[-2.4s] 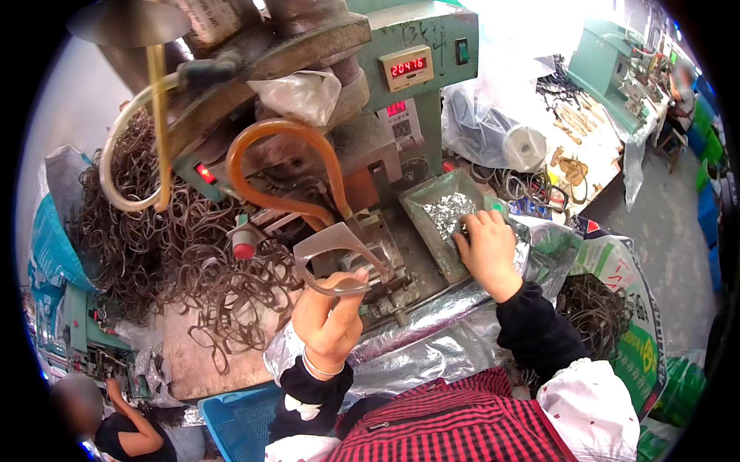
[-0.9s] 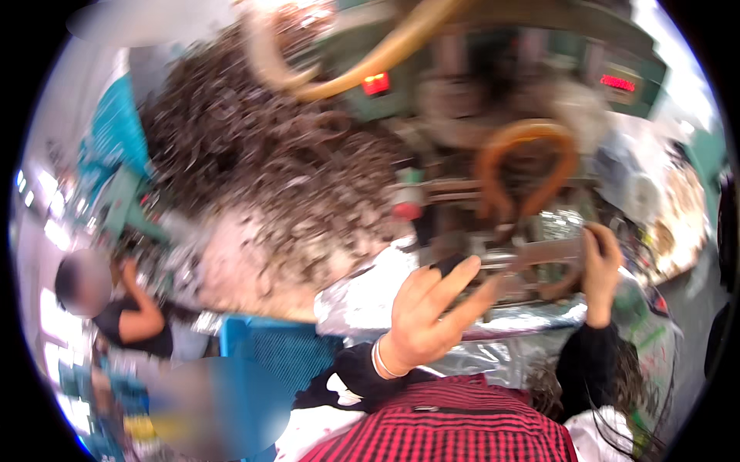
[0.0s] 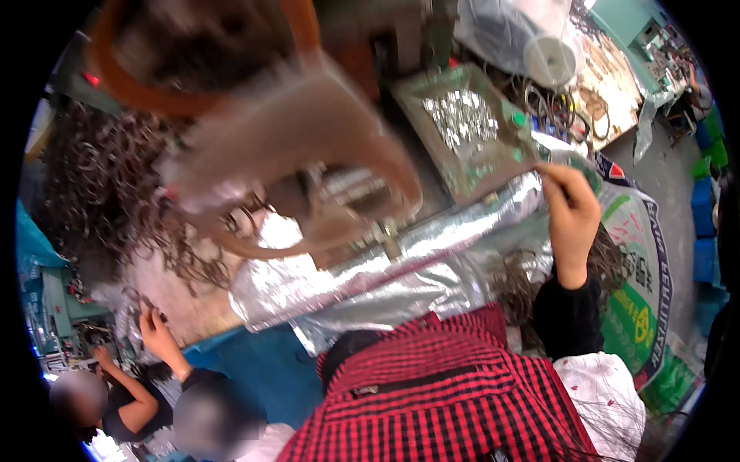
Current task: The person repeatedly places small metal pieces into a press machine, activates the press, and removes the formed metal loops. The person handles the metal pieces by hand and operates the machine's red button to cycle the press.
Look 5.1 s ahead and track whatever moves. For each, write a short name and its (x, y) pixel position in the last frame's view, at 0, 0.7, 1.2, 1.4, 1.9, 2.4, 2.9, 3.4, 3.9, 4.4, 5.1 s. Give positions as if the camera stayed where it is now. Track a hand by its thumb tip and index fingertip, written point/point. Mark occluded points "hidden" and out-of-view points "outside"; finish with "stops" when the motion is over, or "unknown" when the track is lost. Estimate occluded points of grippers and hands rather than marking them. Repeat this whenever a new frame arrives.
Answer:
brown plastic eyeglass frame: hidden (128, 187) (311, 215) (298, 210) (430, 154) (434, 145) (434, 145) (434, 145) hidden hidden hidden
brown plastic eyeglass frame: hidden hidden hidden hidden hidden hidden hidden (225, 210) (126, 235) (307, 192) (434, 146)
left hand: (152, 309)/(150, 306) (140, 203)/(105, 184) (325, 226)/(339, 216) (323, 225)/(339, 216) (353, 229)/(363, 212) (136, 266)/(138, 259) (123, 245)/(128, 239) (213, 246)/(203, 237) (145, 255)/(108, 215) (334, 214)/(347, 209) (254, 310)/(240, 300)
right hand: (545, 184)/(543, 168) (346, 158)/(348, 99) (465, 123)/(473, 114) (469, 108)/(476, 105) (499, 103)/(497, 81) (468, 107)/(463, 97) (564, 182)/(565, 174) (369, 145)/(375, 108) (361, 195)/(358, 111) (457, 115)/(465, 105) (488, 125)/(496, 119)

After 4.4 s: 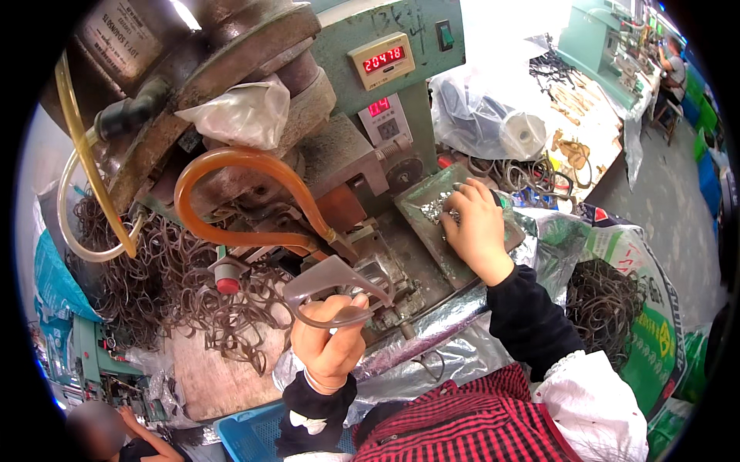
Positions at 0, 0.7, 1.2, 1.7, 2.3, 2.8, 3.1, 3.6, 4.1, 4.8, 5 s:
brown plastic eyeglass frame: (339, 291) (432, 245) (432, 245) (432, 245) (432, 245) hidden hidden hidden hidden hidden hidden
brown plastic eyeglass frame: hidden hidden hidden (276, 305) (203, 286) (296, 299) (328, 296) (335, 285) (432, 257) stops
left hand: (359, 307)/(367, 304) (301, 377)/(292, 368) (276, 275)/(267, 270) (268, 308)/(269, 309) (221, 299)/(193, 274) (315, 328)/(317, 317) (348, 311)/(363, 306) (350, 308)/(364, 297) (216, 366)/(206, 354) (310, 317)/(297, 304) (298, 320)/(292, 309)
right hand: (450, 214)/(454, 205) (475, 217)/(480, 211) (462, 220)/(463, 210) (405, 231)/(397, 221) (354, 272)/(365, 232) (430, 204)/(415, 182) (445, 217)/(446, 211) (435, 214)/(427, 204) (467, 216)/(468, 204) (455, 236)/(450, 225) (383, 252)/(379, 233)

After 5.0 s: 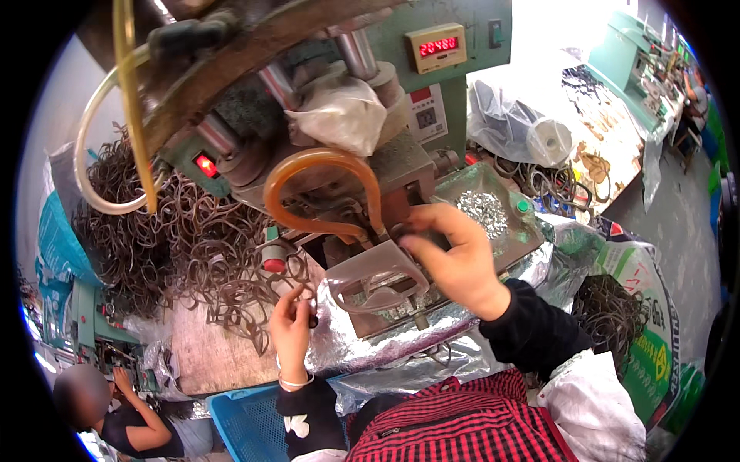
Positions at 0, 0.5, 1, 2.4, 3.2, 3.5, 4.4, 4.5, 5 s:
brown plastic eyeglass frame: (296, 286) (294, 308) (269, 303) (369, 284) (423, 254) (423, 254) (423, 254) (423, 254) hidden
brown plastic eyeglass frame: hidden hidden hidden hidden hidden hidden (219, 287) (226, 259) (361, 275)
left hand: (308, 302)/(303, 291) (282, 311)/(283, 303) (293, 328)/(287, 321) (372, 297)/(391, 295) (231, 319)/(230, 307) (293, 306)/(290, 303) (248, 294)/(232, 275) (237, 279)/(218, 261) (370, 296)/(383, 290)
right hand: (410, 240)/(408, 221) (410, 286)/(402, 232) (597, 444)/outside (490, 219)/(495, 214) (490, 221)/(487, 211) (482, 219)/(479, 211) (397, 248)/(400, 204) (389, 254)/(392, 205) (477, 214)/(481, 208)

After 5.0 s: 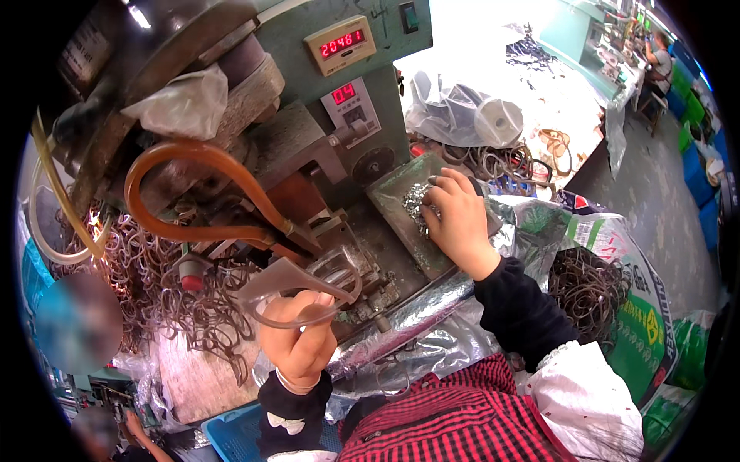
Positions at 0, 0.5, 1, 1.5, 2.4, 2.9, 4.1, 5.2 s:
brown plastic eyeglass frame: (298, 289) (303, 297) (357, 264) (357, 264) (357, 264) hidden hidden hidden
brown plastic eyeglass frame: hidden hidden hidden hidden (188, 274) (310, 274) (423, 219) (423, 219)
black smartphone: (273, 270) (273, 270) (273, 270) (273, 270) hidden hidden (260, 238) (259, 256)
right hand: (428, 206)/(431, 200) (434, 197)/(437, 190) (422, 202)/(421, 194) (484, 235)/(482, 225) (355, 284)/(336, 234) (434, 218)/(440, 216) (434, 209)/(429, 203) (335, 255)/(332, 213)

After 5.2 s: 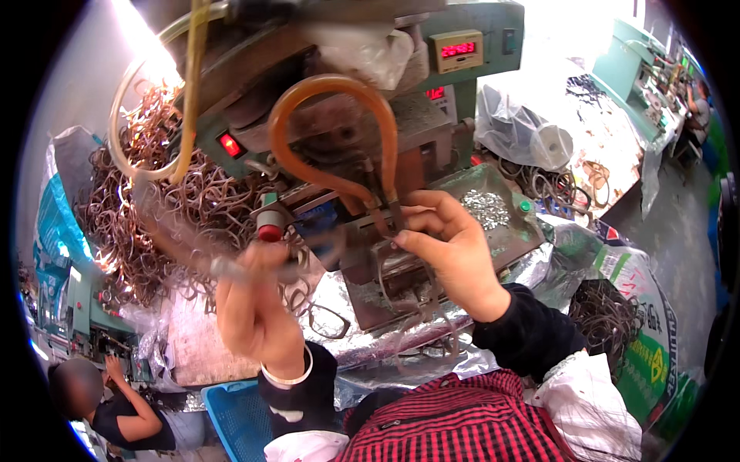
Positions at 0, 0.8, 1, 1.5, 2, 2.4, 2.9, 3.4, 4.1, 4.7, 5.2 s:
brown plastic eyeglass frame: (220, 254) (392, 252) (388, 258) (410, 248) (410, 248) (410, 248) (410, 248) hidden hidden hidden hidden
brown plastic eyeglass frame: hidden hidden hidden hidden hidden (305, 301) (215, 246) (218, 243) (358, 262) (376, 262) (360, 266)
left hand: (256, 270)/(233, 240) (380, 280)/(399, 272) (381, 282)/(397, 272) (340, 261)/(277, 233) (309, 307)/(296, 311) (313, 325)/(305, 323) (238, 259)/(220, 229) (244, 251)/(227, 224) (374, 280)/(396, 273) (387, 277)/(406, 268) (381, 282)/(399, 271)
right hand: (402, 238)/(404, 199) (479, 213)/(484, 206) (479, 216)/(483, 210) (497, 203)/(498, 201) (497, 216)/(501, 209) (432, 228)/(433, 206) (403, 236)/(409, 199) (415, 274)/(410, 209) (486, 210)/(492, 208) (504, 242)/(507, 239) (504, 199)/(505, 191)

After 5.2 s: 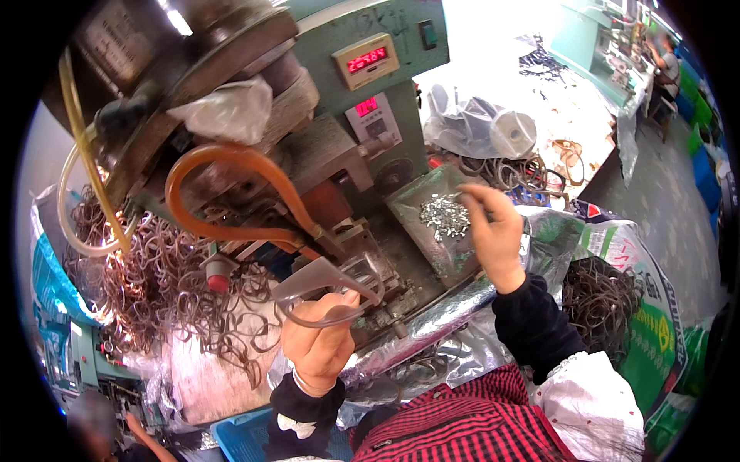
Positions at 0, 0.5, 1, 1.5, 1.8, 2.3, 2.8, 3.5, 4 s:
brown plastic eyeglass frame: (327, 292) (414, 243) (414, 243) (414, 243) (414, 243) hidden hidden hidden hidden
brown plastic eyeglass frame: hidden hidden hidden hidden hidden hidden (233, 298) (207, 272) (323, 283)
left hand: (343, 307)/(354, 296) (303, 311)/(286, 300) (305, 275)/(281, 268) (311, 279)/(280, 268) (305, 271)/(285, 267) (254, 295)/(238, 293) (242, 315)/(238, 313) (222, 286)/(202, 269) (338, 303)/(348, 295)
right hand: (466, 200)/(466, 191) (466, 213)/(465, 204) (462, 215)/(460, 208) (462, 217)/(459, 209) (460, 217)/(459, 210) (475, 218)/(473, 208) (485, 246)/(483, 239) (348, 265)/(348, 231) (444, 221)/(447, 204)

